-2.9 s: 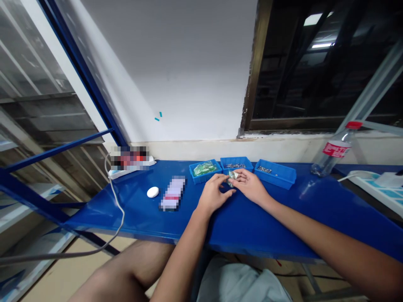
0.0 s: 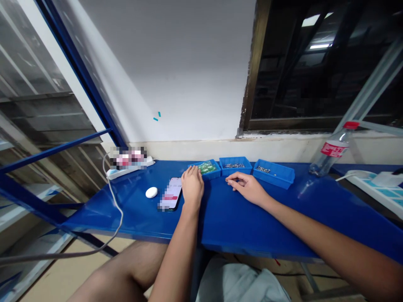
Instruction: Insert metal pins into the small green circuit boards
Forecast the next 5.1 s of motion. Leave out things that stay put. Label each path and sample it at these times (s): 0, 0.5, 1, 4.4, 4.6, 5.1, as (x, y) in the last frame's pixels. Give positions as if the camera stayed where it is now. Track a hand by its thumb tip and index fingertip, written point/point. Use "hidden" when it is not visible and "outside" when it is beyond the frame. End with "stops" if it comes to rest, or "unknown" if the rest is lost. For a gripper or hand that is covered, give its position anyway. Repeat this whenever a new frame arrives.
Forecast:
blue plastic tray: (274, 174) (272, 175) (281, 177) (224, 180) (218, 182) (227, 185)
small batch of metal pins: (264, 169) (264, 170) (271, 175) (223, 195) stops
left hand: (200, 171)/(200, 167) (208, 174)/(202, 167) (225, 181)/(225, 171) unknown
right hand: (229, 182)/(226, 181) (260, 173)/(261, 158) (290, 187)/(286, 167) (222, 188)/(215, 155) (222, 195)/(209, 163) (238, 197)/(220, 166)

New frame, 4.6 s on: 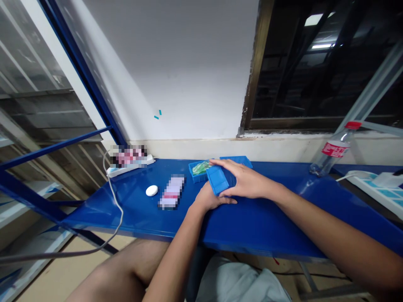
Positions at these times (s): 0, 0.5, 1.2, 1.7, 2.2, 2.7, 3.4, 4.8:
blue plastic tray: (220, 180) (230, 183) (285, 181) (285, 182) (282, 184) stops
blue plastic tray: (238, 162) (238, 162) (238, 162) (238, 162) (238, 162) (236, 165) (254, 171) (241, 182)
pile of metal pins: (235, 165) (235, 165) (235, 165) (235, 165) (235, 165) (235, 165) (252, 171) (232, 194)
left hand: (235, 203)/(230, 178) (237, 199)/(236, 180) (235, 195)/(232, 193) (234, 194)/(232, 192) (233, 193)/(231, 192) (235, 198)/(232, 197) (237, 199)/(236, 189) (244, 209)/(236, 180)
right hand: (222, 193)/(209, 161) (238, 196)/(221, 165) (293, 188)/(303, 169) (292, 193)/(299, 173) (271, 175)/(272, 154) (244, 171)/(239, 154) (266, 176)/(255, 154) (236, 188)/(230, 150)

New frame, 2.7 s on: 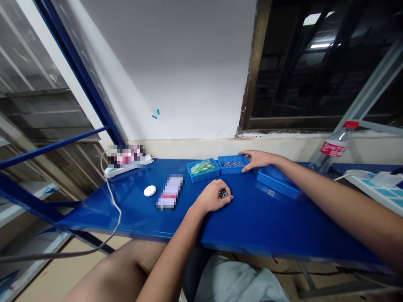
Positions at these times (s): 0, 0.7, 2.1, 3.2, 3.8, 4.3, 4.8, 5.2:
blue plastic tray: (234, 164) (252, 171) (238, 182) (243, 165) (243, 159) (237, 167) stops
pile of metal pins: (233, 164) (250, 171) (229, 194) (233, 195) (233, 192) (229, 195) stops
left hand: (233, 198)/(231, 197) (236, 199)/(234, 189) (242, 209)/(235, 179) (242, 210)/(234, 180) (244, 206)/(234, 180) (241, 198)/(233, 179) (218, 176)/(219, 170) (206, 175)/(212, 171)
right hand: (243, 171)/(238, 153) (264, 176)/(253, 153) (234, 188)/(228, 150) (242, 171)/(234, 142) (247, 165)/(252, 156) (248, 173)/(247, 159) (254, 172)/(248, 170) (251, 172)/(246, 172)

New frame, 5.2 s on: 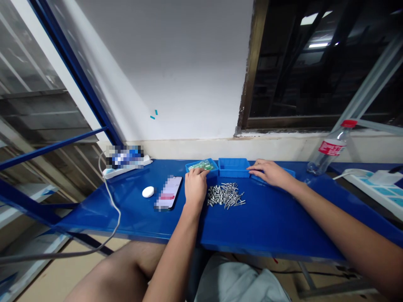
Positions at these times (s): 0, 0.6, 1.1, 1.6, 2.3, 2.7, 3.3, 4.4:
bunch of green circuit board packets: (203, 166) (205, 167) (203, 169) (202, 165) (207, 164) (209, 165) (207, 163) (244, 160)
left hand: (206, 176)/(211, 172) (205, 175)/(201, 161) (205, 177)/(189, 162) (207, 174)/(188, 154) (206, 178)/(205, 153) (206, 180)/(207, 155) (205, 179)/(206, 155) (206, 176)/(192, 162)
right hand: (250, 172)/(246, 172) (251, 171)/(245, 170) (231, 167)/(227, 160) (206, 168)/(204, 156) (204, 177)/(204, 162) (205, 176)/(205, 164) (202, 169)/(205, 164) (240, 173)/(240, 160)

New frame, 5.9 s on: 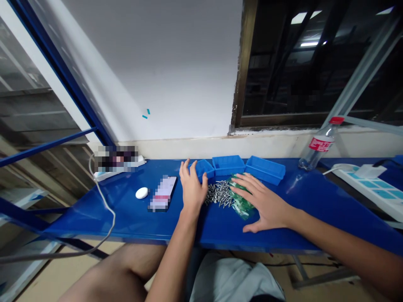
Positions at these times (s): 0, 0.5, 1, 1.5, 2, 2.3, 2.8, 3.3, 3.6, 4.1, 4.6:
blue plastic tray: (202, 170) (191, 173) stops
left hand: (205, 175)/(199, 162) (217, 171)/(217, 164) (217, 172)/(220, 167) (217, 171)/(219, 168) (218, 172)/(220, 170) (225, 173)/(225, 168) (224, 170)/(225, 166) (227, 172)/(229, 166) (224, 173)/(220, 159) (233, 176)/(230, 169) (227, 175)/(224, 164)
right hand: (246, 231)/(229, 190) (245, 166)/(243, 160) (243, 169)/(239, 163) (243, 171)/(241, 169) (246, 175)/(243, 170) (247, 177)/(244, 177) (228, 171)/(229, 165) (232, 176)/(227, 172) (231, 171)/(230, 162) (230, 177)/(229, 170) (230, 175)/(229, 169)

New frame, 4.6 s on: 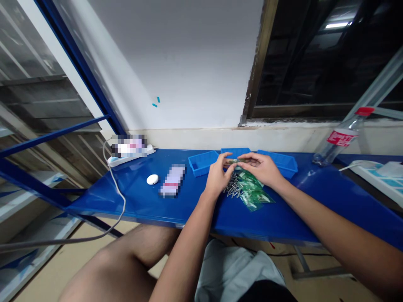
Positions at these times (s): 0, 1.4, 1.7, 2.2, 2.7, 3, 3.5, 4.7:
small green circuit board packet: (234, 162) hidden hidden hidden (198, 164) stops
left hand: (236, 165)/(234, 154) (202, 160)/(206, 155) (200, 160)/(201, 156) (204, 159)/(205, 157) (224, 162)/(227, 161) (226, 163)/(229, 163) (226, 163)/(229, 163) (231, 166)/(233, 161)
right hand: (239, 165)/(238, 159) (238, 166)/(236, 163) (238, 166)/(236, 165) (233, 179)/(229, 175) (234, 178)/(230, 181) (235, 177)/(231, 178) (235, 177)/(232, 179) (238, 166)/(235, 166)

